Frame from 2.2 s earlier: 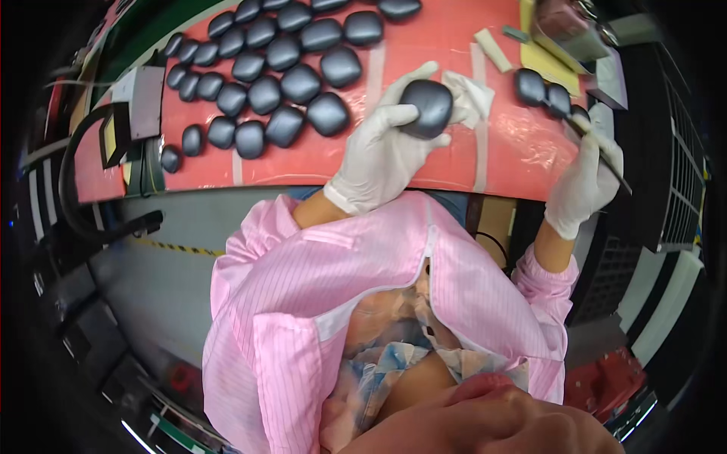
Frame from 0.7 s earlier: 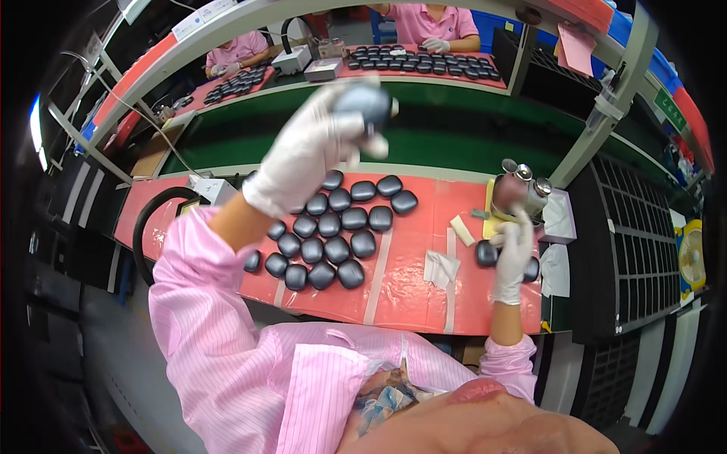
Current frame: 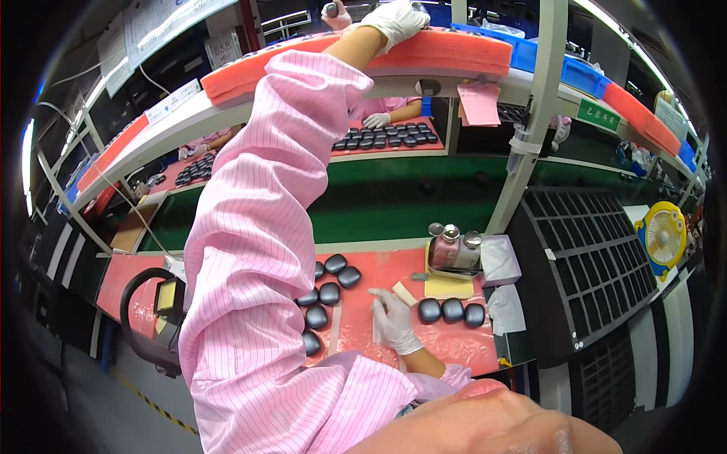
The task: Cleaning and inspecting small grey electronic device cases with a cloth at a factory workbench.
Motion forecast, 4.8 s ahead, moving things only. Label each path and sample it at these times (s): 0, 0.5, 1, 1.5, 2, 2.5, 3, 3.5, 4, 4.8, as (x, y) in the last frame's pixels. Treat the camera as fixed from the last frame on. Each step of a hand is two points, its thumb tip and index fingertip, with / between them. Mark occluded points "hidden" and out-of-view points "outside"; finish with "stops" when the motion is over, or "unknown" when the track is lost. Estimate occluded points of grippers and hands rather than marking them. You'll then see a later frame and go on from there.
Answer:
grey earbud case: (429, 185) (429, 185) (429, 185) (429, 185) (399, 236) (374, 276) (342, 347) (355, 367) (238, 388) (217, 377)
white cleaning cloth: (378, 326) (378, 326) (378, 326) (378, 326) (378, 326) (378, 326) (378, 326) (378, 326) (383, 327) (464, 223)
left hand: (423, 18)/(417, 22) (338, 14)/(336, 8) (244, 49)/(248, 48) unknown
right hand: (375, 301)/(372, 291) (375, 302)/(370, 292) (375, 306)/(369, 299) (363, 314)/(356, 306) (374, 303)/(368, 297) (376, 295)/(385, 274) (346, 339)/(340, 330) (359, 343)/(351, 338) (388, 329)/(381, 321) (468, 228)/(471, 219)

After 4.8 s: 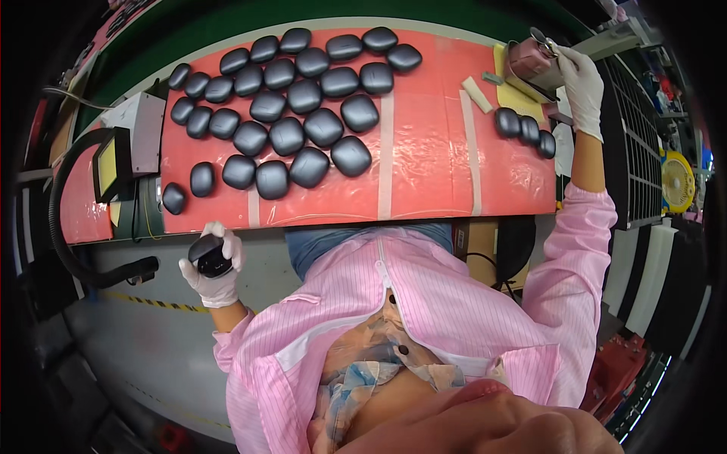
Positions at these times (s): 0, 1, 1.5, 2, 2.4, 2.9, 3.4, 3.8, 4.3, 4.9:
grey earbud case: (210, 257) (363, 179) (360, 185) (375, 193) (375, 193) (371, 194) (368, 192) (374, 196) (375, 193) (373, 187)
white cleaning cloth: (553, 48) (389, 173) (385, 197) (387, 202) (408, 196) (423, 179) (403, 199) (430, 172) (398, 192) (373, 216)
left hand: (178, 266)/(220, 225) (327, 138)/(382, 148) (320, 145)/(384, 154) (347, 151)/(388, 170) (349, 153)/(398, 173) (345, 154)/(400, 176) (324, 150)/(392, 161) (339, 159)/(396, 163) (350, 186)/(388, 156) (355, 186)/(388, 156)
right hand: (559, 55)/(559, 48) (409, 185)/(384, 175) (399, 197)/(385, 196) (401, 206)/(390, 204) (425, 205)/(405, 197) (421, 201)/(408, 184) (413, 201)/(408, 196) (427, 187)/(419, 171) (414, 197)/(403, 185) (385, 224)/(371, 210)

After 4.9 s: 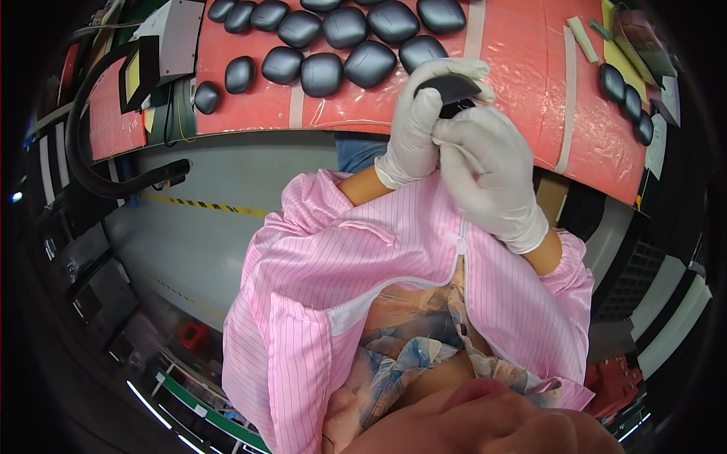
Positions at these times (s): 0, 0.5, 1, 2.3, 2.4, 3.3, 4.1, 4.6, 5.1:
grey earbud case: (450, 96) (447, 95) (465, 103) (427, 91) (424, 90) (436, 73) (456, 105) (458, 104) (459, 99)
white cleaning cloth: (443, 134) (453, 107) (452, 123) (409, 46) (404, 40) (427, 103) (473, 124) (478, 106) (463, 113)
left hand: (426, 87)/(473, 66) (405, 78)/(470, 56) (430, 75)/(483, 78) (425, 92)/(426, 69) (448, 84)/(437, 46) (379, 40)/(459, 48) (405, 51)/(479, 78) (417, 59)/(483, 71) (425, 58)/(481, 67)
right hand: (455, 147)/(441, 125) (472, 122)/(466, 96) (470, 138)/(457, 120) (527, 37)/(505, 14) (508, 45)/(484, 22) (452, 121)/(427, 103) (492, 129)/(480, 118) (494, 126)/(485, 107) (483, 129)/(464, 114)

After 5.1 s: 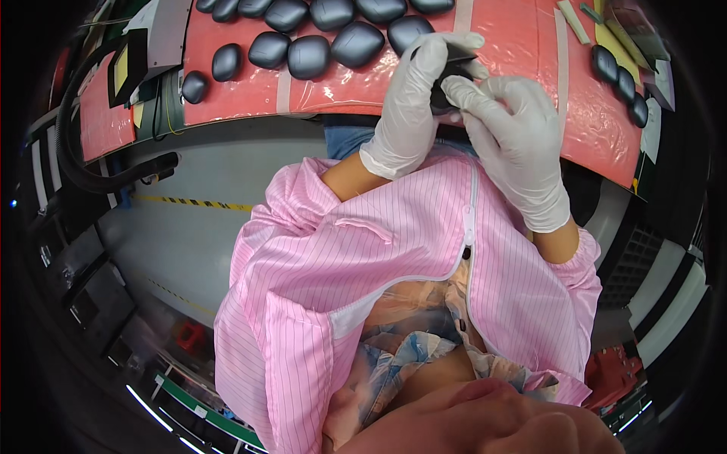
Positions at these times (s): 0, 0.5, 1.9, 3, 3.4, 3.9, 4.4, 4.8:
grey earbud case: (450, 75) (452, 82) (471, 83) (474, 93) (476, 95) (443, 81) (456, 81) (474, 83)
white cleaning cloth: (454, 90) (430, 119) (542, 86) (500, 54) (500, 54) (436, 83) (525, 65) (511, 72)
left hand: (413, 33)/(472, 45) (394, 71)/(470, 51) (461, 63)/(489, 59) (453, 60)/(503, 73) (444, 43)/(500, 72) (389, 29)/(474, 62) (474, 114)/(461, 24) (480, 118)/(462, 13)
right hand: (475, 107)/(455, 90) (432, 130)/(420, 105) (526, 101)/(522, 79) (505, 102)/(510, 46) (510, 104)/(516, 52) (475, 85)/(455, 65) (523, 88)/(517, 65) (512, 92)/(510, 65)

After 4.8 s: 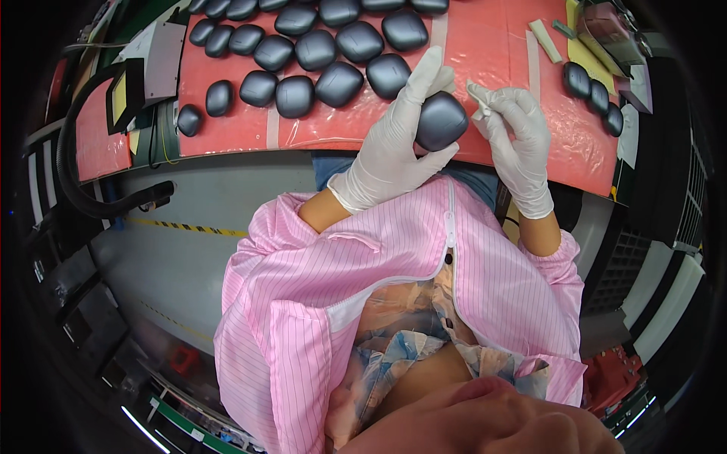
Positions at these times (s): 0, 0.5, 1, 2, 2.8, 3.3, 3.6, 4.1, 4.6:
grey earbud case: (440, 121) (582, 136) (590, 140) (592, 155) (593, 143) stops
grey earbud case: hidden hidden hidden outside (474, 55) (465, 51) stops
grey earbud case: hidden hidden hidden outside (505, 41) (503, 31) stops
grey earbud case: hidden hidden hidden hidden hidden hidden outside (529, 43) (492, 135)
left hand: (450, 148)/(429, 52) (479, 146)/(504, 83) outside outside (449, 61)/(490, 54) unknown
right hand: (481, 119)/(477, 94) (565, 140)/(582, 129) (599, 159)/(607, 151) (599, 173)/(599, 164) (596, 160)/(598, 147) (598, 170)/(602, 156) (595, 171)/(598, 158) (574, 61)/(562, 31) (528, 127)/(511, 96)

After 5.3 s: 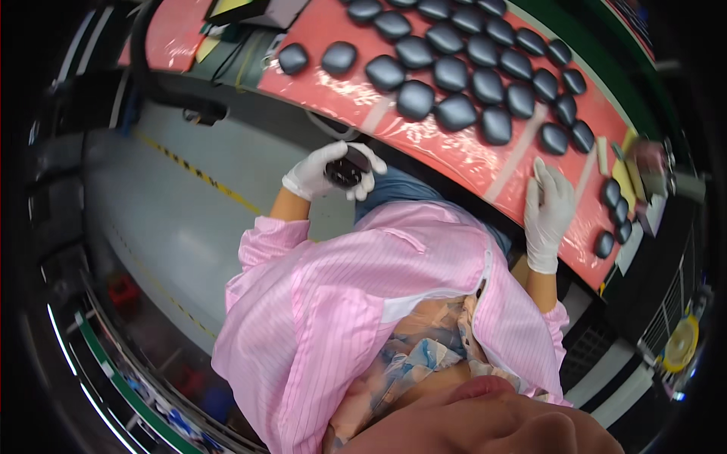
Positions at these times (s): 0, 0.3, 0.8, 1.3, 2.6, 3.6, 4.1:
grey earbud case: (346, 169) (321, 158) (283, 143) (502, 140) (503, 175) (503, 177) (513, 185)
white cleaning cloth: (538, 169) (544, 168) (672, 167) (661, 153) (524, 186) (525, 194) (522, 198)
left hand: (336, 136)/(373, 162) (229, 112)/(230, 112) (257, 120)/(304, 115) (488, 86)/(534, 130) (506, 118)/(536, 166) (513, 130)/(530, 175) (523, 156)/(534, 170)
right hand: (537, 181)/(543, 161) (547, 180)/(547, 162) (673, 174)/(675, 169) (657, 171)/(659, 153) (525, 205)/(525, 184) (532, 210)/(534, 193) (526, 207)/(525, 194)

